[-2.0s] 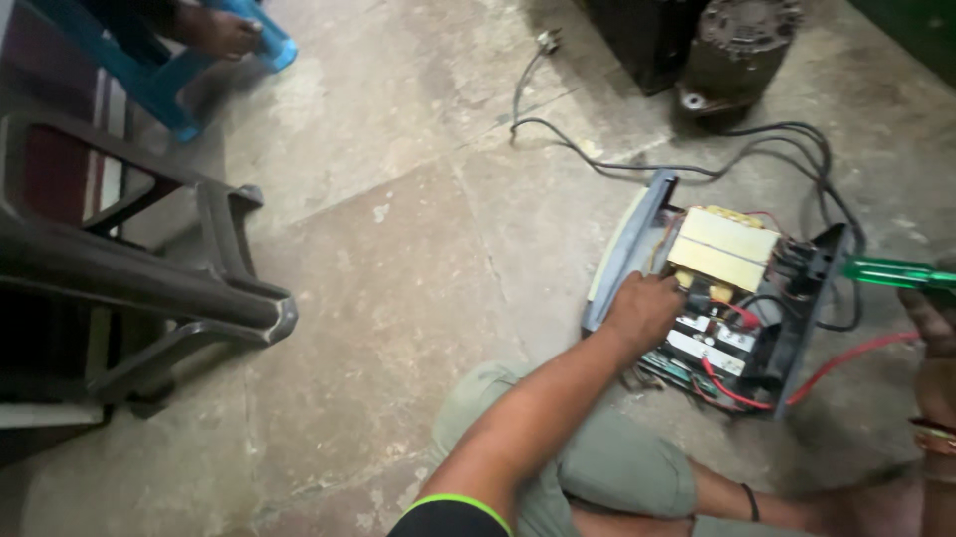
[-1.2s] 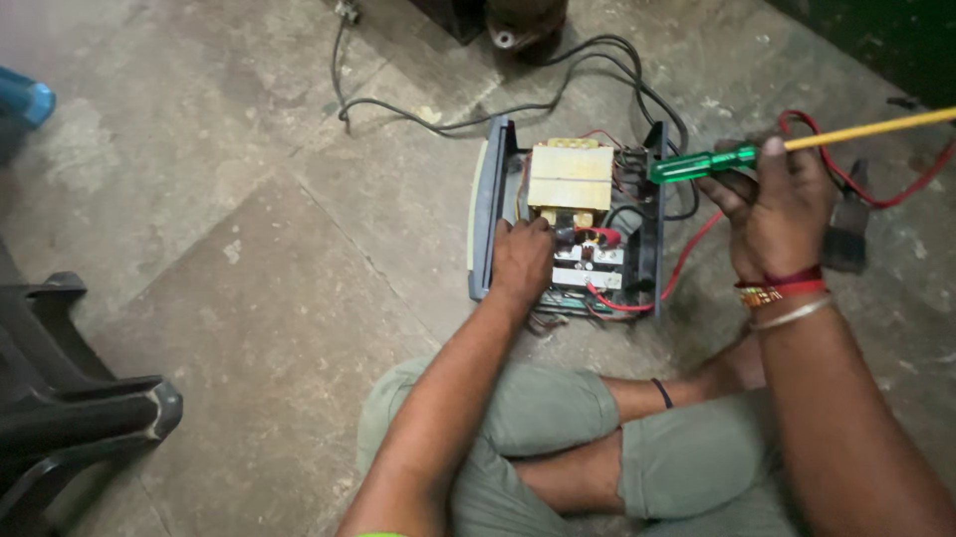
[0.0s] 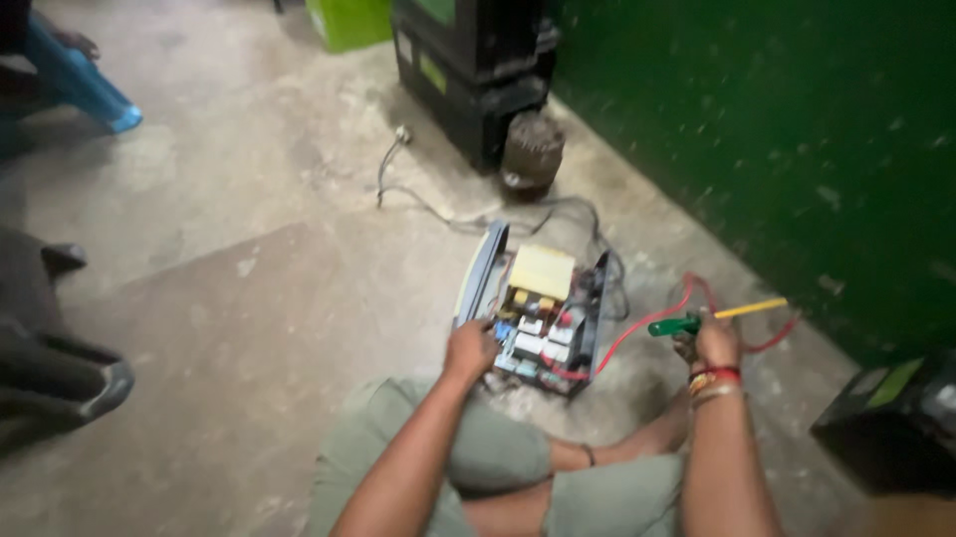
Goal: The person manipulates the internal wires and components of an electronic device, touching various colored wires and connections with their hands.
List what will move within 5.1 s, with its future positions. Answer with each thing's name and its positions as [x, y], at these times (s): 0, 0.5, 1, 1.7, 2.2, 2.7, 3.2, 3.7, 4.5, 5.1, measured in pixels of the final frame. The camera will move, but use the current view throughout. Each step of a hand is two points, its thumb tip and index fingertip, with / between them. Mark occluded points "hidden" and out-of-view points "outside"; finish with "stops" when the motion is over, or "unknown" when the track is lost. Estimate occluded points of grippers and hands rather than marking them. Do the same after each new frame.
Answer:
screwdriver with green handle and yellow shaft: [717, 315] [671, 280] [665, 293] stops
thin red and black wire with white connectors: hidden hidden hidden hidden hidden hidden hidden [480, 285] [488, 279] [501, 287]
left hand: [490, 338]/[489, 327] [495, 326]/[496, 318] [508, 314]/[508, 304] [469, 298]/[470, 287] [496, 293]/[492, 288] [523, 309]/[526, 291] [504, 283]/[499, 279] [475, 267]/[470, 261] [482, 261]/[474, 259] [491, 284]/[491, 273]
right hand: [700, 310]/[689, 317] [662, 298]/[673, 291] [617, 272]/[628, 268] [542, 343]/[544, 323] [533, 328]/[536, 306] [559, 311]/[556, 299] [544, 289]/[541, 271] [556, 336]/[553, 329] [580, 385]/[585, 355] [573, 350]/[578, 359]

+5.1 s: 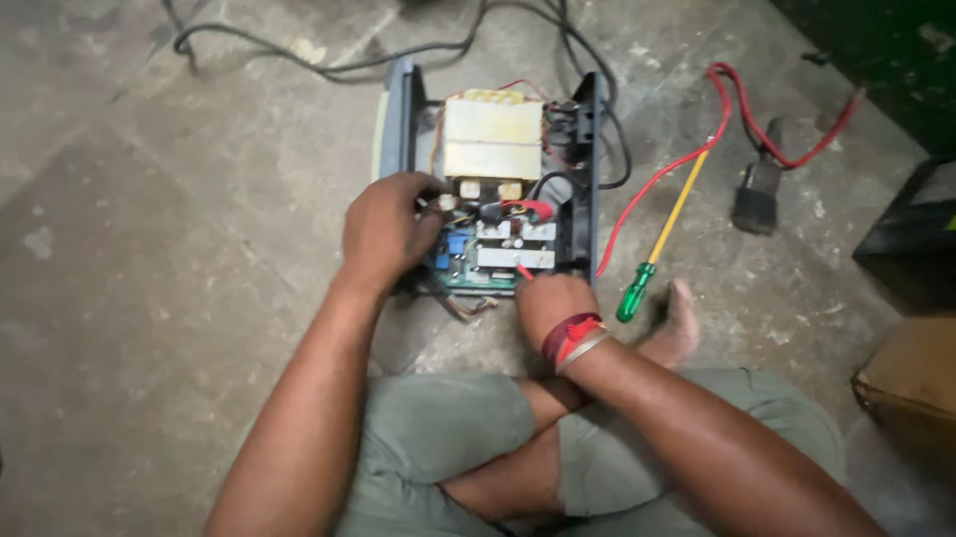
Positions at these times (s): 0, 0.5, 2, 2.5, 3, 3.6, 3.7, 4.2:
thin red and black wire with white connectors: [453, 218] hidden [444, 248] [469, 261] [506, 283] [500, 294] [505, 293] [472, 287]
left hand: [438, 213]/[438, 191] [435, 211]/[439, 204] [422, 254]/[422, 233] [453, 266]/[442, 253] [471, 302]/[503, 273] [467, 296]/[492, 280] [475, 286]/[485, 275] [439, 276]/[442, 263]
right hand: [532, 298]/[536, 306] [517, 305]/[516, 293] [529, 336]/[523, 314] [536, 303]/[530, 279] [530, 308]/[513, 283] [518, 314]/[519, 298] [521, 311]/[527, 296] [529, 319]/[528, 309]

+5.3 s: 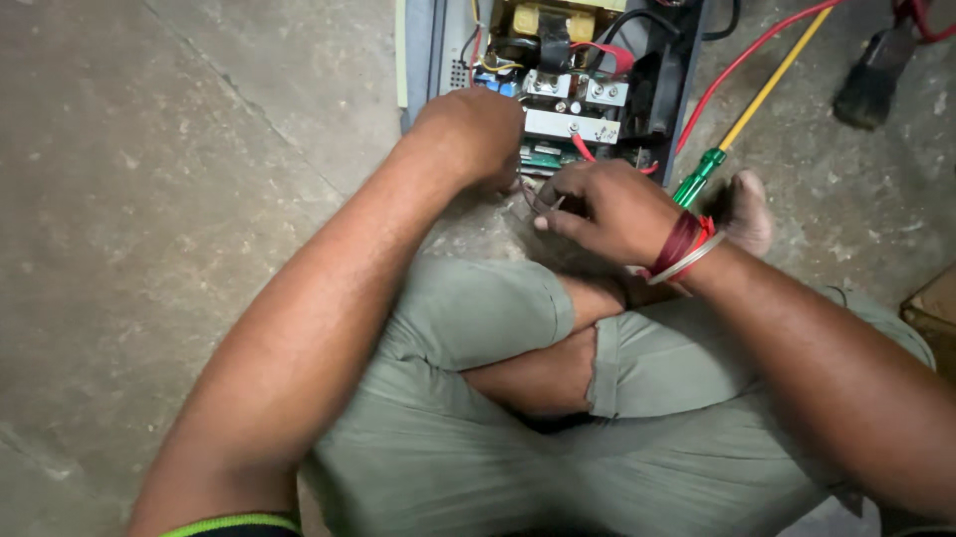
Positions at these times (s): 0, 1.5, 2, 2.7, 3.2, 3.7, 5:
thin red and black wire with white connectors: [527, 191] [531, 197] [576, 140] [570, 116] [568, 112] [547, 159] [544, 144]
left hand: [495, 166]/[491, 146] [486, 142]/[483, 127] [503, 156]/[509, 137] [498, 142]/[496, 129] [479, 121]/[478, 120] [478, 35]/[461, 15] [460, 108]/[459, 110]
right hand: [547, 221]/[549, 203] [560, 296]/[529, 249] [648, 177]/[637, 147] [652, 144]/[643, 122] [653, 146]/[646, 123] [604, 229]/[590, 210] [616, 204]/[604, 188]

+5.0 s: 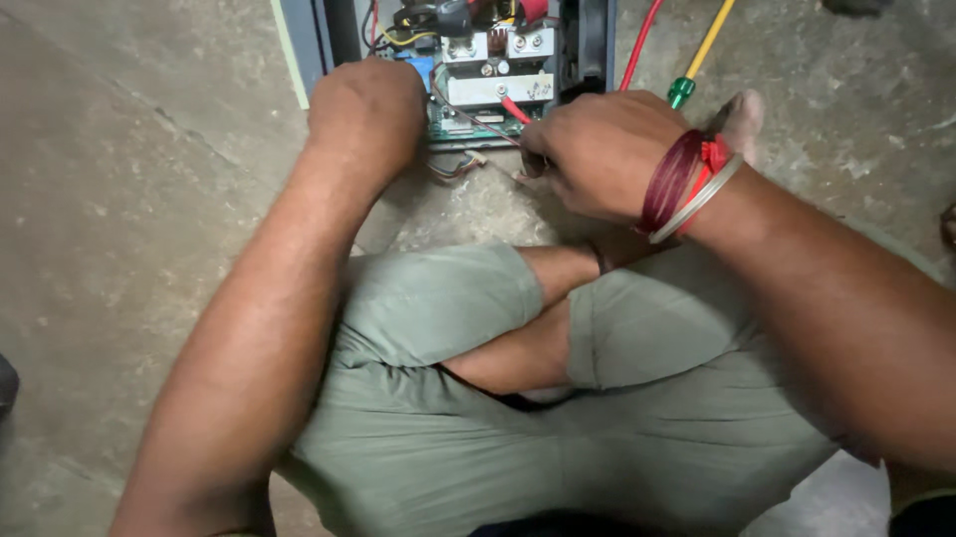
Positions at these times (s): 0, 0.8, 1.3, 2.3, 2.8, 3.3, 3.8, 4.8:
thin red and black wire with white connectors: [481, 125] [502, 165] [489, 140] [486, 12] [493, 19] [514, 33] [510, 43] [526, 36]
left hand: [396, 104]/[397, 106] [460, 134]/[464, 118] [482, 115]/[493, 97] [389, 19]/outside [394, 39]/outside outside outside outside
right hand: [556, 176]/[544, 160] [563, 199]/[551, 186] [503, 161]/[491, 136] [551, 19]/outside [561, 7]/outside [565, 37]/[572, 8] [561, 45]/[566, 14] [590, 37]/[589, 12]

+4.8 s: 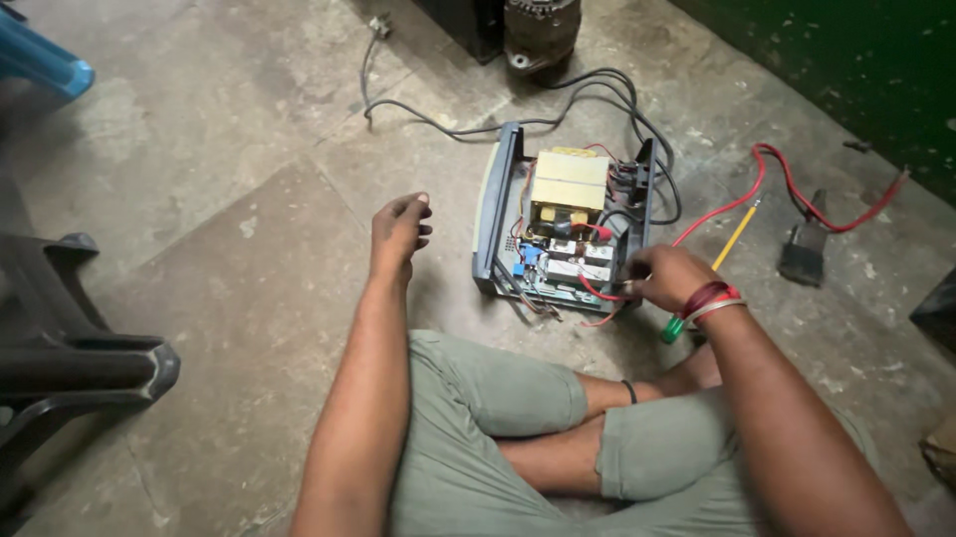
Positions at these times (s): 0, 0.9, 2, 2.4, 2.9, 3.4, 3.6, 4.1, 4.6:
thin red and black wire with white connectors: [590, 280] [576, 271] [561, 254] [554, 251] [557, 253] [557, 251] [559, 252] [574, 264] [579, 268]
left hand: [429, 201]/[432, 203] [524, 315]/[523, 310] [506, 238]/[504, 228] [501, 234]/[497, 225] [508, 238]/[501, 229] [503, 238]/[500, 228] [515, 246]/[508, 233] [561, 275]/[559, 265] [565, 288]/[564, 279]
right hand: [630, 288]/[631, 276] [621, 271]/[622, 259] [617, 263]/[618, 251] [616, 264]/[617, 251] [614, 263]/[617, 257] [612, 257]/[617, 248] [611, 256]/[609, 242] [597, 257]/[583, 253] [597, 258]/[587, 258]

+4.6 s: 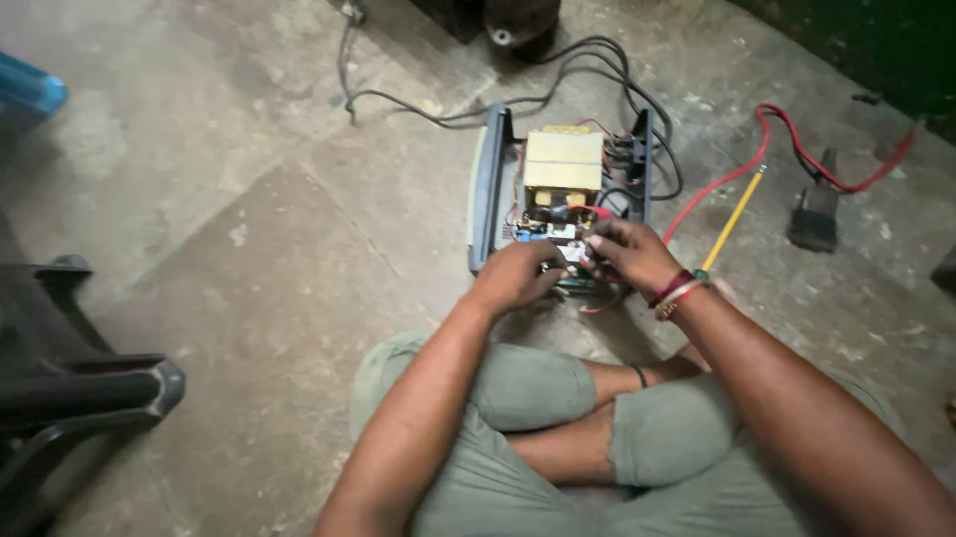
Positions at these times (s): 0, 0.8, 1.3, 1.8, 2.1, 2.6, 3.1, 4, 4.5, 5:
thin red and black wire with white connectors: [575, 254] [564, 258] [570, 250] [567, 251] [573, 243] [567, 233] [574, 243] [564, 242] [568, 244] [572, 248]
left hand: [562, 276]/[560, 266] [554, 280]/[554, 270] [559, 276]/[558, 267] [549, 279]/[548, 268] [521, 248]/[516, 235] [514, 227]/[507, 212] [526, 255]/[521, 243] [507, 225]/[502, 214] [519, 237]/[515, 232] [527, 240]/[523, 238]
right hand: [593, 242]/[583, 242] [578, 249]/[585, 264] [590, 241]/[592, 252] [592, 247]/[598, 239] [621, 227]/[622, 214] [627, 224]/[635, 214] [626, 225]/[633, 220] [627, 238]/[632, 227] [620, 242]/[630, 232] [615, 248]/[626, 236]

